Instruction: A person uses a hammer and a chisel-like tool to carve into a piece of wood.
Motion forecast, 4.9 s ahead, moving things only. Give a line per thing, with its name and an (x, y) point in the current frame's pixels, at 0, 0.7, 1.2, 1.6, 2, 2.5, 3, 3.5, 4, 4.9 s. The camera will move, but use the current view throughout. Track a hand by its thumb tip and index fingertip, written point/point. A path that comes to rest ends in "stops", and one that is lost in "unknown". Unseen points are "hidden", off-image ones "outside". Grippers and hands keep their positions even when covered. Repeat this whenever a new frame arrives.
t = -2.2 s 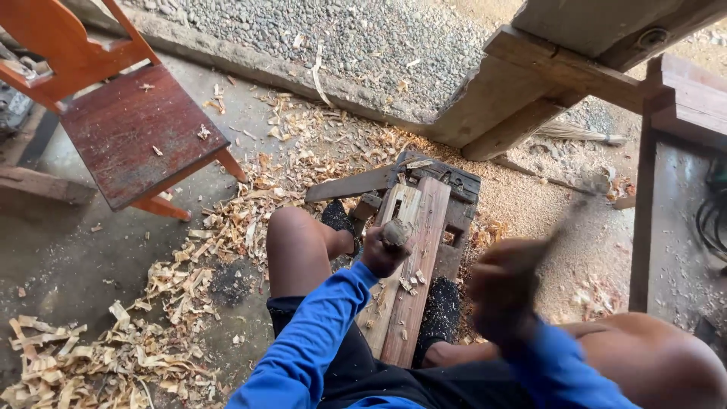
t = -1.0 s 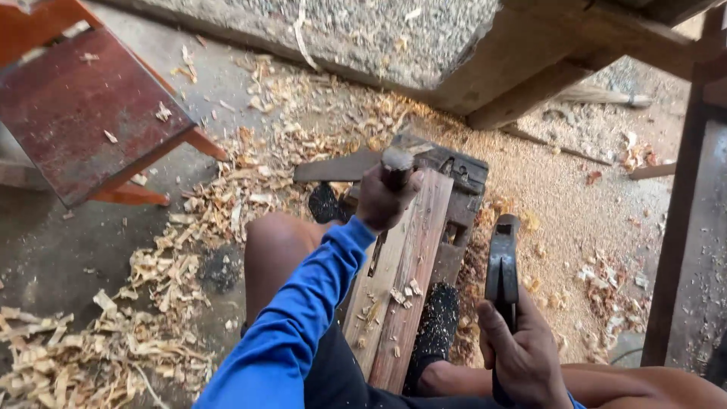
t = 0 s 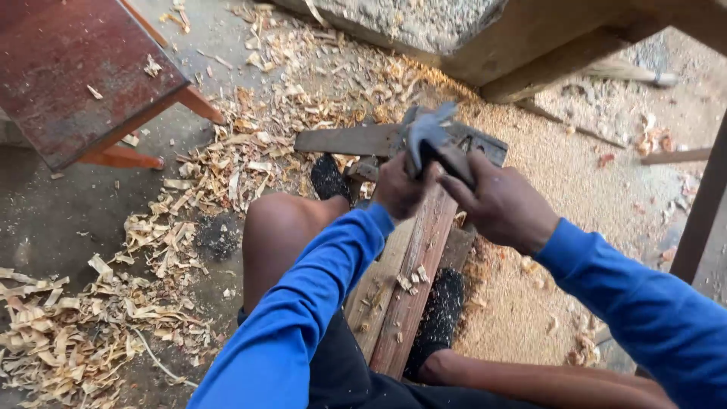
black claw hammer: (445, 150) (552, 50) (483, 112) (557, 90) (588, 107) (466, 142) (657, 284) (643, 291) (680, 285) (621, 313)
wooden-handled chisel: (413, 165) (422, 141) (425, 137) (418, 222) (419, 146) (422, 160) (398, 233) (366, 266) (459, 72) (386, 239)
left hand: (441, 165)/(432, 155) (440, 154)/(428, 146) (439, 159)/(428, 150) (447, 256)/(440, 261) (437, 157)/(426, 160) (438, 173)/(423, 176) (408, 284)/(403, 240) (376, 267)/(389, 262) (487, 152)/(485, 53) (423, 246)/(406, 242)
right hand: (444, 180)/(466, 184) (510, 80)/(507, 97) (474, 130)/(486, 141) (545, 113)/(553, 135) (562, 60)/(565, 60) (480, 143)/(483, 157) (641, 294)/(621, 306) (644, 318)/(612, 325) (685, 315)/(629, 325) (602, 360)/(606, 352)

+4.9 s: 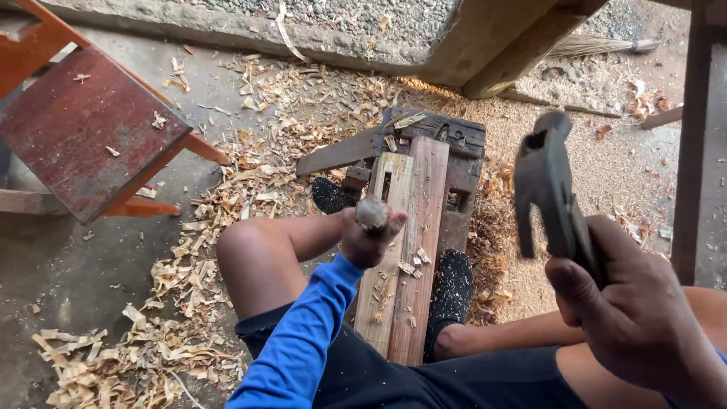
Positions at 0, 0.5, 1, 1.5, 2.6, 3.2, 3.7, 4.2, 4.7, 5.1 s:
black claw hammer: (565, 222) (424, 230) (501, 217) (514, 214) (484, 66) (492, 76) (485, 62) (542, 94) (457, 122) (438, 111)
wooden-handled chisel: (371, 218) (380, 219) (377, 217) (399, 129) (408, 116) (411, 127) (386, 124) (409, 125) stops
left hand: (404, 217)/(391, 218) (404, 223)/(391, 203) (419, 170)/(407, 179) (428, 128)/(420, 132) (427, 119)/(419, 126) (424, 132)/(415, 137) (417, 124)/(413, 129) (435, 123)/(427, 125) (433, 134)/(426, 130) (430, 129)/(421, 125)
right hand: (555, 264)/(564, 261) (416, 263)/(437, 238) (492, 240)/(495, 247) (505, 230)/(500, 243) (480, 80)/(496, 101) (465, 91)/(475, 88) (477, 76)/(488, 101) (521, 28)/(519, 58) (456, 134)/(481, 147) (449, 108)/(465, 117)

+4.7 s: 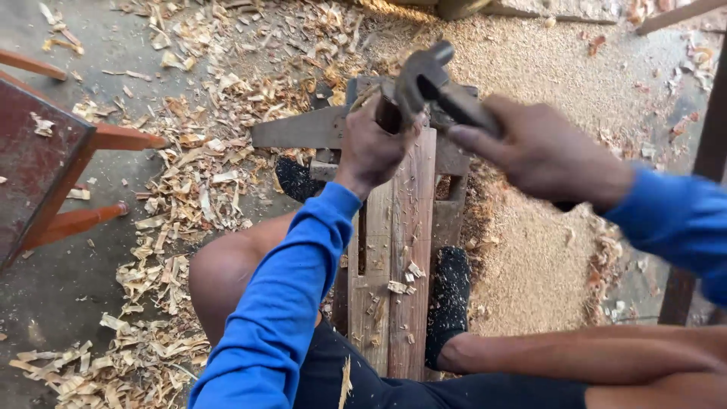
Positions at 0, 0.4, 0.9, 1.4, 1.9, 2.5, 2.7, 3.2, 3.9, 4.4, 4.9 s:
black claw hammer: (457, 105) (427, 81) (429, 107) (545, 33) (436, 67) (527, 31) (416, 99) (429, 70) (413, 99) (496, 170) (555, 293)
wooden-handled chisel: (390, 114) (386, 103) (380, 115) (385, 113) (378, 104) (377, 100) (385, 118) (381, 107) (380, 116) (409, 286) (348, 221)
left hand: (420, 116)/(411, 108) (415, 103)/(401, 94) (412, 116)/(397, 103) (423, 125)/(410, 134) (406, 104)/(397, 115) (403, 107)/(395, 116) (403, 111)/(396, 119) (406, 119)/(397, 128) (405, 125)/(398, 130) (429, 310)/(411, 287) (363, 231)/(367, 219)
right hand: (456, 128)/(488, 138) (444, 79)/(465, 88) (429, 138)/(454, 145) (531, 60)/(528, 78) (449, 69)/(481, 92) (456, 72)/(473, 77) (436, 107)/(446, 110) (443, 82)/(464, 100) (431, 106)/(447, 120) (485, 191)/(512, 215) (545, 310)/(545, 326)

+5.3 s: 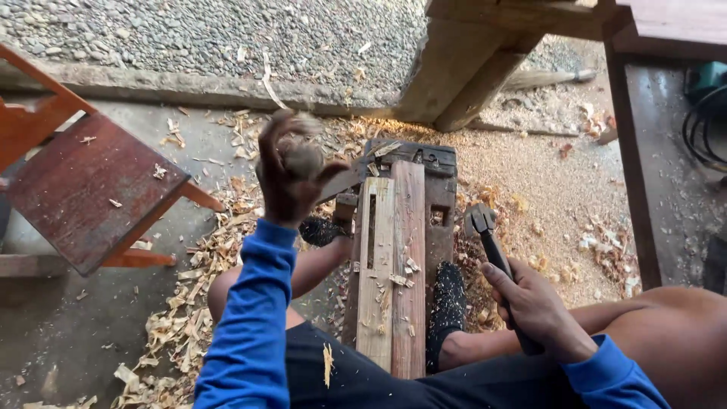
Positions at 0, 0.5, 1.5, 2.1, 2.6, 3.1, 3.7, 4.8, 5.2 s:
black claw hammer: (494, 252) (498, 265) (448, 341) outside (406, 325) (404, 368) (413, 381) outside outside
wooden-handled chisel: (300, 159) (386, 290) (378, 304) (380, 287) (378, 268) (349, 217) (378, 292) (383, 308) (382, 304)
left hand: (351, 166)/(308, 140) (398, 316)/(406, 315) (398, 338)/(388, 329) (396, 326)/(392, 316) (397, 309)/(396, 297) (383, 233)/(369, 238) (388, 344)/(397, 336) (401, 350)/(403, 336) (401, 348)/(402, 334)
right hand: (489, 270)/(496, 289) (491, 278)/(502, 300) (469, 351)/(467, 335) (437, 379)/(433, 368) (433, 347)/(432, 330) (429, 379)/(440, 359) (440, 403)/(440, 372) outside/(435, 390) (443, 407)/(436, 384)

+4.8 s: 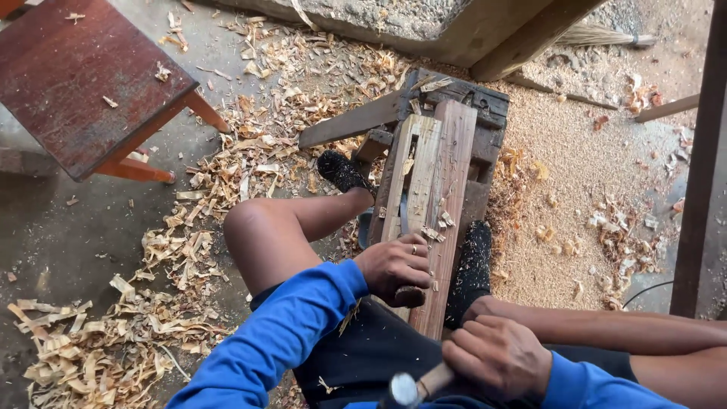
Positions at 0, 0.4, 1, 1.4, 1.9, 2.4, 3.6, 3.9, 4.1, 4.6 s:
black claw hammer: (429, 383) (431, 381) (418, 302) (415, 301) (415, 374) (420, 284) (409, 315) (414, 285) (416, 375) (428, 286)
wooden-handled chisel: (406, 252) (405, 248) (404, 229) (404, 230) (405, 237) (406, 216) (403, 232) (403, 233) (402, 234) (436, 136)
left hand: (419, 296)/(424, 283) (419, 294)/(424, 280) (416, 281)/(425, 275) (413, 274)/(423, 269) (414, 275)/(420, 266) (410, 263)/(419, 258) (407, 251)/(415, 246) (415, 258)/(413, 245) (414, 252)/(412, 243) (454, 164)/(451, 151)
right hand: (459, 364)/(453, 339) (458, 355)/(455, 333) (451, 320)/(452, 302) (450, 320)/(453, 302) (446, 329)/(444, 314) (447, 305)/(451, 285) (443, 317)/(445, 304) (447, 296)/(447, 285) (448, 317)/(439, 300) (449, 303)/(459, 278)

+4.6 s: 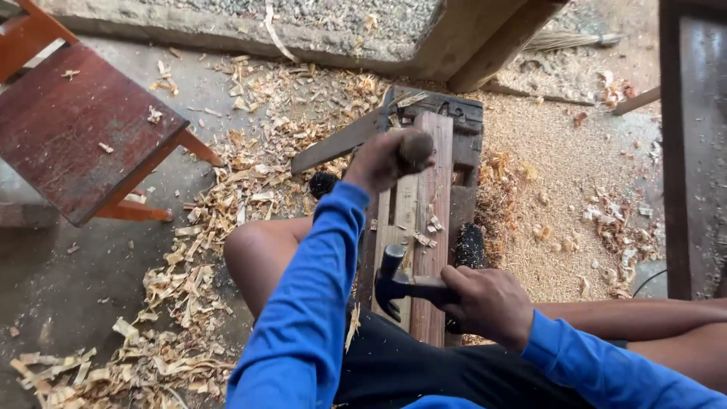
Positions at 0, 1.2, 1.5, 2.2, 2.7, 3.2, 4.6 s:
black claw hammer: (420, 290) (414, 276) (416, 266) (601, 169) (599, 74) (610, 40) (585, 90)
wooden-handled chisel: (411, 151) (395, 222) (393, 217) (395, 146) (402, 133) (387, 186) (400, 104)
left hand: (430, 175)/(427, 163) (406, 241)/(411, 238) (406, 234)/(406, 230) (418, 154)/(409, 145) (420, 157)/(402, 132) (400, 184)/(389, 166) (427, 108)/(415, 115)
right hand: (441, 305)/(448, 280) (437, 286)/(447, 274) (452, 282)/(445, 272) (600, 252)/(617, 235) (603, 109)/(632, 109) (615, 65)/(631, 69) (563, 114)/(588, 119)

